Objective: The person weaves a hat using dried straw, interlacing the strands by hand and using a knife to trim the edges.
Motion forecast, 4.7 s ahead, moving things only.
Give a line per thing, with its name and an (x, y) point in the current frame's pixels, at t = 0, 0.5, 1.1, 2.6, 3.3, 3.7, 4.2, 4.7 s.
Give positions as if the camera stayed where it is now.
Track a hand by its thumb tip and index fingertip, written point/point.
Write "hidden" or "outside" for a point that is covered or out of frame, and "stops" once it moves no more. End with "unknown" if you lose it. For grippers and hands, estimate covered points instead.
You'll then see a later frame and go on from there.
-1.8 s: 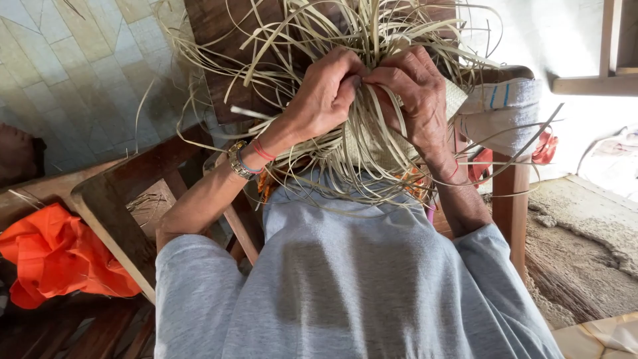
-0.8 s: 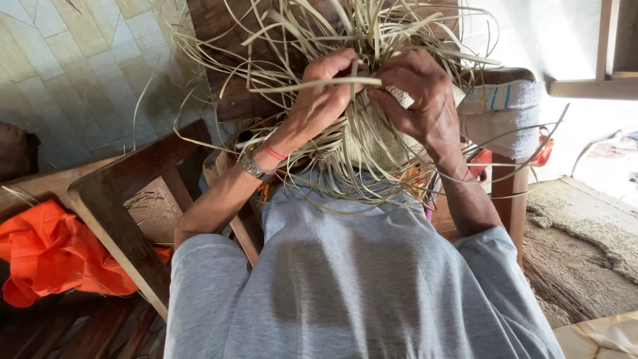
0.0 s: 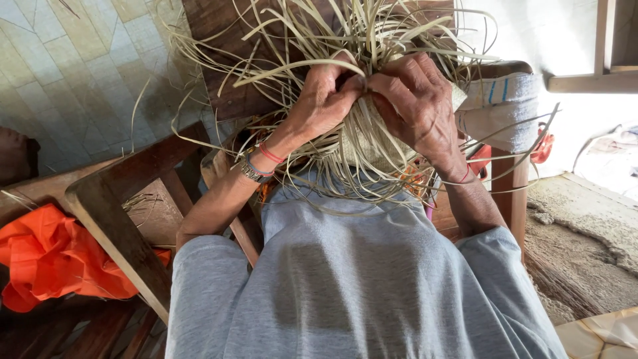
left hand: (360, 83)/(361, 87) (367, 81)/(364, 90) (359, 75)/(363, 80) (374, 79)/(381, 77) (368, 85)/(368, 98) (372, 88)/(375, 95) (365, 102)/(369, 101) (365, 97)/(371, 101)
right hand: (370, 85)/(369, 78) (377, 63)/(378, 60) (377, 65)/(366, 59) (391, 73)/(388, 75) (389, 91)/(394, 86) (383, 93)/(380, 91) (374, 74)/(376, 71) (372, 90)/(383, 83)

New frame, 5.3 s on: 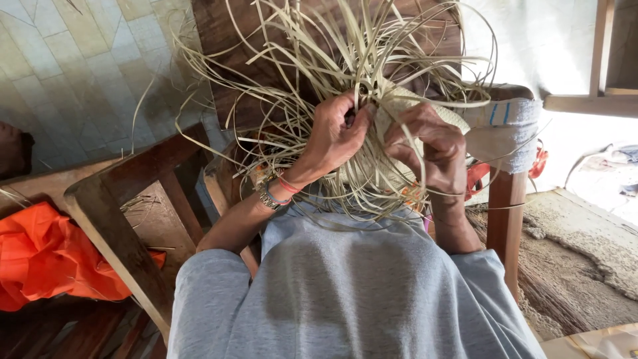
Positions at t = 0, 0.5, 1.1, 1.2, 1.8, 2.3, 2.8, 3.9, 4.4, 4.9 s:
partly woven straw hat: (379, 124) (382, 121) (381, 123) (378, 121) (378, 121) (382, 124) (378, 122) (363, 127) (361, 130) (367, 134)
left hand: (371, 111)/(372, 119) (368, 106)/(367, 116) (368, 110)/(372, 109) (369, 113)/(374, 111) (369, 110)/(372, 115) (364, 110)/(347, 112) (358, 102)/(353, 109) (330, 111)/(333, 118) (337, 110)/(344, 122) (344, 117)/(354, 119)
right hand: (387, 148)/(388, 149) (349, 218)/(361, 212) (432, 76)/(408, 92) (424, 75)/(398, 81) (372, 141)/(381, 140) (314, 184)/(304, 171) (428, 201)/(415, 191) (363, 119)/(362, 112) (355, 127)/(366, 109) (356, 129)/(361, 123)

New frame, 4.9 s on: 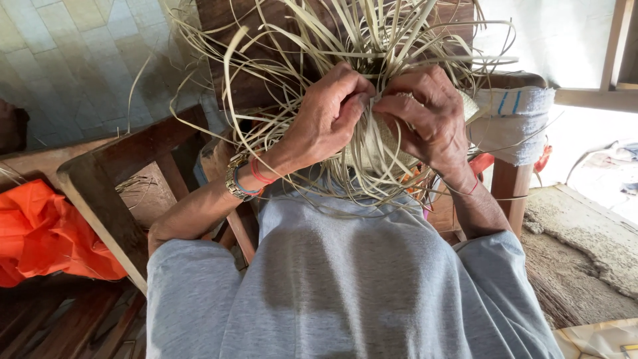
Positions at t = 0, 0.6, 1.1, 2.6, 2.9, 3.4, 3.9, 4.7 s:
left hand: (360, 97)/(370, 99) (374, 103)/(373, 101) (375, 95)/(375, 104) (375, 100)/(379, 107) (373, 101)/(360, 110) (379, 98)/(378, 107) (385, 104)/(391, 110) (383, 123)/(380, 115)
right hand: (372, 110)/(377, 104) (378, 95)/(383, 86) (382, 111)/(382, 107) (387, 96)/(398, 87) (408, 101)/(409, 103) (385, 97)/(398, 82) (401, 128)/(401, 120) (409, 118)/(410, 112)

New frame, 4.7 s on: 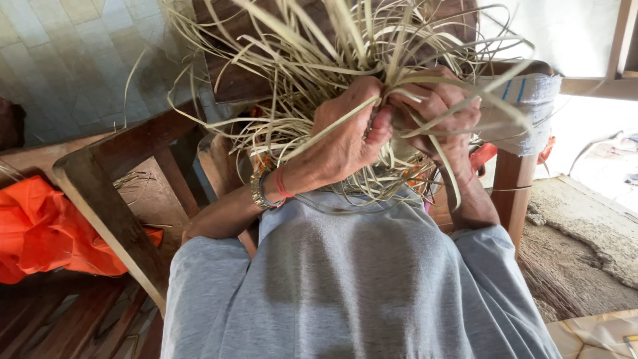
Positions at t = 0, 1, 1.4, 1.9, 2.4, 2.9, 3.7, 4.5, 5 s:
partly woven straw hat: (393, 108) (393, 103) (378, 107) (365, 96) (370, 106) (391, 134) (403, 96) (392, 84) (358, 91)
left hand: (385, 110)/(381, 102) (379, 112)/(383, 123) (366, 100)/(362, 112) (359, 101)/(356, 108) (370, 108)/(364, 115) (414, 153)/(412, 159) (377, 93)/(374, 104) (366, 86)/(366, 85) (357, 89)/(347, 75)
right hand: (412, 105)/(413, 99) (396, 157)/(403, 114) (379, 122)/(374, 120) (425, 118)/(418, 98) (366, 103)/(375, 64) (496, 124)/(540, 37) (571, 113)/(573, 72) (419, 141)/(401, 149) (355, 110)/(354, 89)

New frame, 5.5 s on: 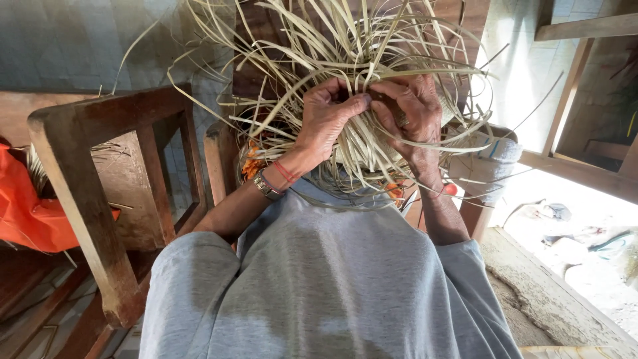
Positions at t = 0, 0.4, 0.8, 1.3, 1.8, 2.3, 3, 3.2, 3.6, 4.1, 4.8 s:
partly woven straw hat: (375, 114) (375, 114) (371, 115) (373, 116) (381, 114) (395, 125) (390, 122) (385, 117) (372, 116) (373, 121) (379, 128)
left hand: (378, 98)/(368, 93) (378, 101)/(365, 93) (362, 98)/(357, 87) (357, 99)/(356, 90) (369, 99)/(356, 119) (384, 104)/(362, 120) (359, 111)/(350, 114) (348, 103)/(344, 112) (344, 101)/(338, 112) (339, 106)/(350, 109) (354, 114)/(363, 118)
right hand: (374, 99)/(374, 84) (371, 114)/(379, 91) (373, 105)/(374, 95) (371, 98)/(380, 100) (423, 184)/(419, 174) (334, 202)/(313, 175) (327, 188)/(303, 166) (345, 173)/(340, 152) (372, 118)/(378, 102) (375, 120)/(380, 98) (370, 118)/(371, 116)

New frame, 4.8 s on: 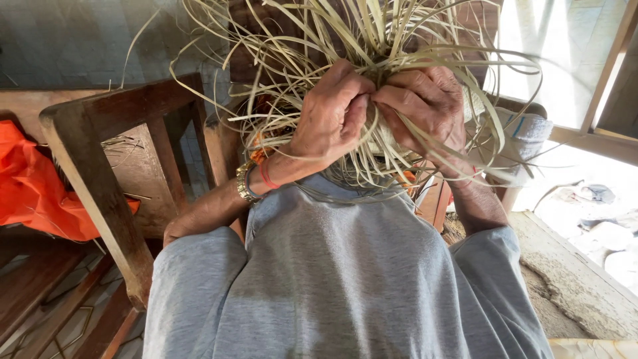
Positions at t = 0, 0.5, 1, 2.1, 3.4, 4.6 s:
partly woven straw hat: (385, 106) (394, 104) (403, 107) stops
left hand: (358, 92)/(367, 95) (372, 84)/(373, 90) (384, 97)/(387, 99) (385, 81)/(383, 89) (396, 80)/(390, 90) (392, 93)/(377, 110)
right hand: (374, 95)/(375, 93) (392, 95)/(391, 96) (405, 90)/(406, 90) (401, 110)/(406, 88) (409, 99)/(409, 96) (425, 107)/(415, 104)

